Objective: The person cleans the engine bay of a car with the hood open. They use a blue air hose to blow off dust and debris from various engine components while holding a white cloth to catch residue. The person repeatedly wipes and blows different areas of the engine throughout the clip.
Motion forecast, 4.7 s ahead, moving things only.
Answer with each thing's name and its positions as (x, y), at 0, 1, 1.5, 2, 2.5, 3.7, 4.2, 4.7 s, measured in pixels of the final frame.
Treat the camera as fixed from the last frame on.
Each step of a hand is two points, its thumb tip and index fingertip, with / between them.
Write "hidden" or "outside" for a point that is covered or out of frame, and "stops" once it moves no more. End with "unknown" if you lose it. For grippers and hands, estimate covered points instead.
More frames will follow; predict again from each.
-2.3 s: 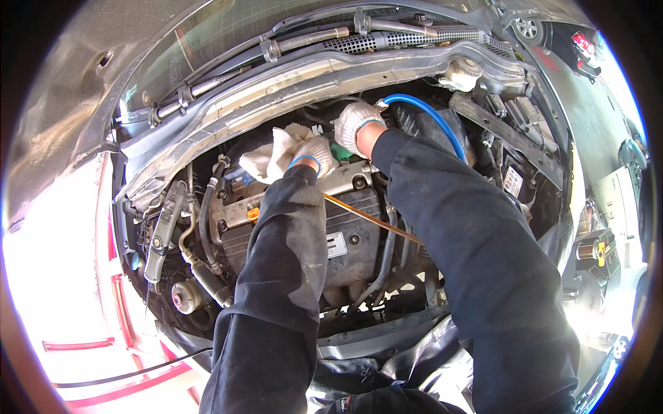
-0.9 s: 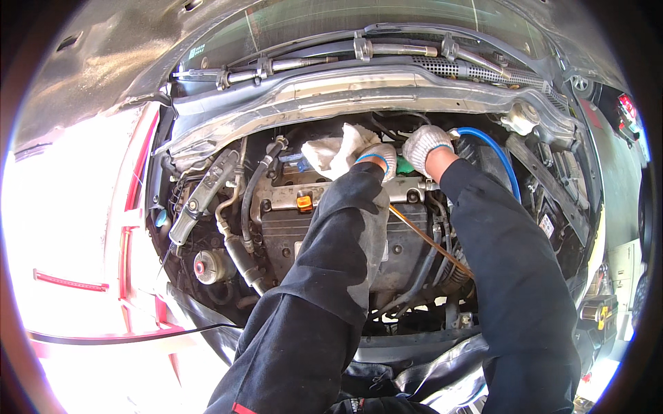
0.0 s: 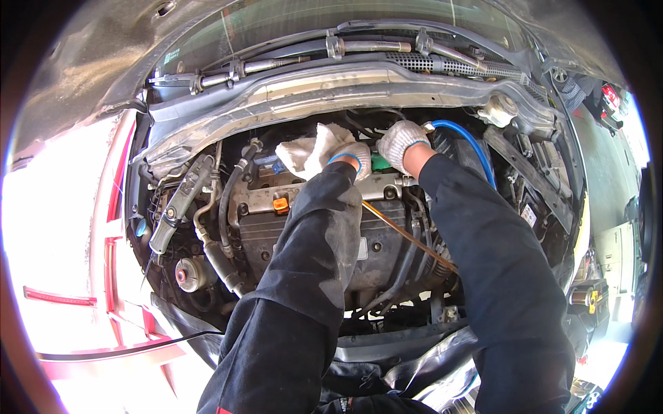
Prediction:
green air blow gun with blue hose: (380, 160) (381, 163) (379, 164) (379, 163) (381, 162) (443, 130) (476, 124) (528, 148)
left hand: (363, 158)/(359, 156) (364, 165)/(360, 159) (367, 156)/(365, 155) (369, 152)/(364, 153) (366, 159)/(360, 159) (363, 166)/(361, 165) (363, 165)/(365, 164) (316, 136)/(324, 128)
right hand: (390, 151)/(392, 150) (392, 152)/(393, 151) (387, 155)/(390, 154) (386, 153)/(389, 151) (389, 153)/(392, 151) (475, 130)/(465, 123) (502, 142)/(496, 116) (538, 189)/(550, 148)

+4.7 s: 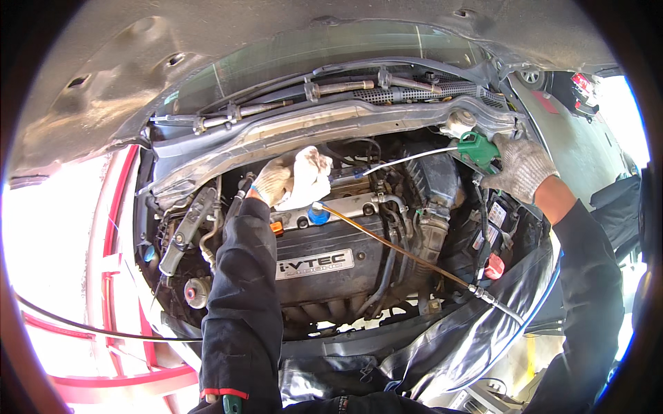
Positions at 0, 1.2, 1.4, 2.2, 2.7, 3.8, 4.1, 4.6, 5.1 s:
green air blow gun with blue hose: (478, 151) (351, 153) (350, 148) (321, 183) (323, 186) (318, 185) (321, 185) (325, 183) (327, 189)
stained white cloth: (307, 178) (276, 207) (250, 188) (279, 199) (280, 184) (286, 205) (286, 207) (280, 203) (278, 200)
left hand: (302, 167)/(308, 160) (265, 195)/(258, 184) (232, 188)/(224, 169) (297, 195)/(293, 191) (300, 181)/(297, 175) (322, 199)/(306, 193) (318, 199)/(310, 194) stops
right hand: (491, 183)/(499, 147) (377, 150)/(374, 144) (378, 144)/(374, 136) (333, 173)/(331, 171) (331, 176)/(331, 173) (327, 175)/(328, 173) (328, 173)/(328, 170) (335, 172)/(336, 170) (340, 181)/(338, 179)

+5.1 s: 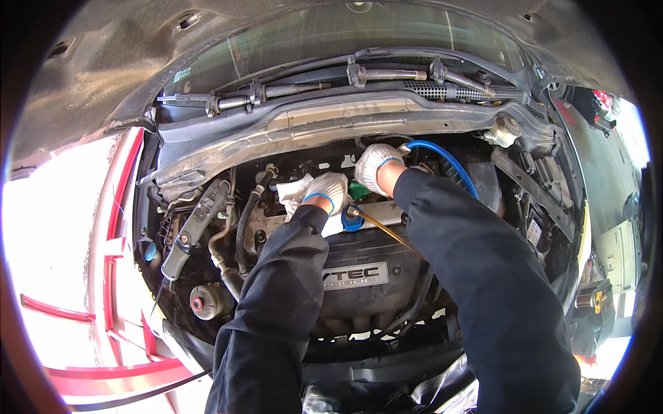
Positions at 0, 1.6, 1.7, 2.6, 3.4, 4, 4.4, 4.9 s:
green air blow gun with blue hose: (358, 189) (356, 193) (356, 193) (357, 192) (359, 191) (358, 190) (375, 161) (438, 123)
left hand: (347, 198)/(339, 191) (347, 200)/(338, 193) (347, 200)/(338, 193) (349, 200)/(340, 192) (351, 201)/(340, 191) (351, 198)/(338, 193) (351, 199)/(346, 196) (353, 199)/(356, 194)
right hand: (375, 182)/(371, 179) (370, 185)/(370, 183) (370, 185)/(369, 183) (369, 183)/(370, 180) (372, 180)/(373, 179) (369, 178)/(369, 178) (398, 151)/(394, 146) (471, 137)/(454, 111)

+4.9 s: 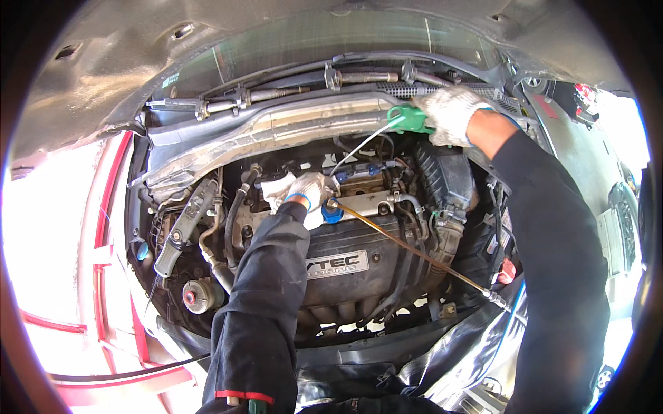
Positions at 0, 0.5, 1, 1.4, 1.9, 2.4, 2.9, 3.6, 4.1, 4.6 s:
green air blow gun with blue hose: (408, 120) (402, 120) (328, 148) (306, 165) (301, 184) stops
stained white cloth: (286, 193) (277, 198) (250, 204) (234, 194) (272, 210) (288, 215) (283, 220) (270, 210) stops
left hand: (333, 194)/(336, 190) (240, 184)/(241, 174) (216, 191)/(211, 185) (215, 193)/(208, 181) (274, 214)/(268, 198) (304, 195)/(288, 197) (307, 205)/(291, 204) (306, 195)/(289, 197) stops
right hand: (440, 131)/(424, 108) (434, 152)/(425, 113) (351, 141)/(347, 134) (331, 155)/(328, 150) (312, 176)/(308, 172) (322, 173)/(315, 169) (315, 177)/(309, 172) (307, 176)/(305, 172) (310, 179)/(308, 176) (318, 179)/(314, 176)

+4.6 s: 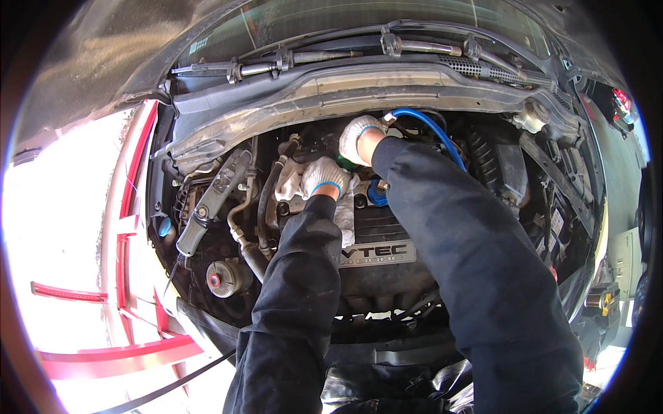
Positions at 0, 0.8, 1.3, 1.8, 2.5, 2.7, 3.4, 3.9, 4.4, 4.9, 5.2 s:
green air blow gun with blue hose: (348, 164) (348, 163) (347, 162) (349, 162) (348, 159) (349, 143) (357, 131) (414, 99) (584, 159) (620, 215) (609, 236)
stained white cloth: (307, 186) (307, 187) (305, 186) (306, 185) (304, 184) (304, 185) (306, 183) (311, 185) (336, 246) (351, 332) outside
left hand: (350, 173)/(331, 172) (350, 175)/(332, 172) (350, 173)/(332, 171) (352, 174)/(333, 173) (348, 172)/(333, 170) (349, 173)/(335, 172) (349, 170)/(336, 172) (346, 166)/(333, 170) (305, 249)/(307, 204) (288, 334)/(293, 296) (160, 388)/(153, 365)
right hand: (364, 155)/(359, 151) (361, 153)/(354, 150) (357, 154)/(354, 149) (356, 153)/(353, 149) (360, 151)/(354, 148) (372, 134)/(365, 128) (374, 118)/(372, 115) (453, 117)/(442, 93) (591, 215)/(604, 159) (611, 287)/(636, 204) (603, 301)/(628, 219)

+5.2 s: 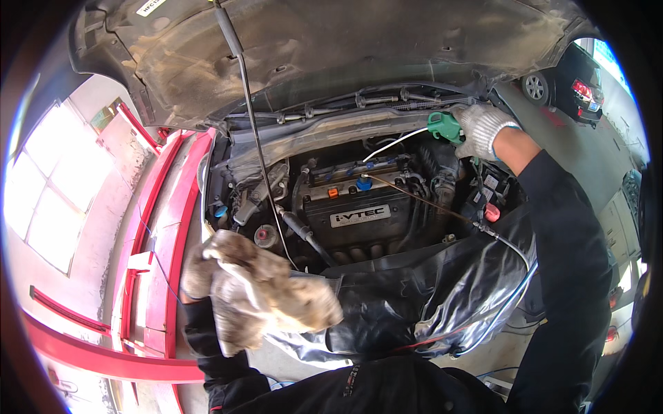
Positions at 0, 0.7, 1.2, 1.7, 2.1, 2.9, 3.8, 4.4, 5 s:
green air blow gun with blue hose: (444, 126) (318, 138) (316, 164) (316, 177) (316, 186) stops
stained white cloth: (267, 292) (280, 190) stops
left hand: (226, 259)/(232, 237) (259, 175)/(254, 160) (288, 174)/(276, 161) (326, 206)/(314, 193) (329, 195)/(321, 193) (331, 189)/(325, 187) (332, 193)/(322, 198) (333, 192)/(325, 192) (332, 189)/(325, 191)
right hand: (466, 152)/(461, 118) (332, 134)/(324, 130) (330, 158)/(324, 156) (324, 185)/(320, 184) (320, 175)/(314, 175) (321, 176)/(318, 174) (322, 181)/(320, 181) (323, 177)/(321, 178) (327, 179)/(323, 178)

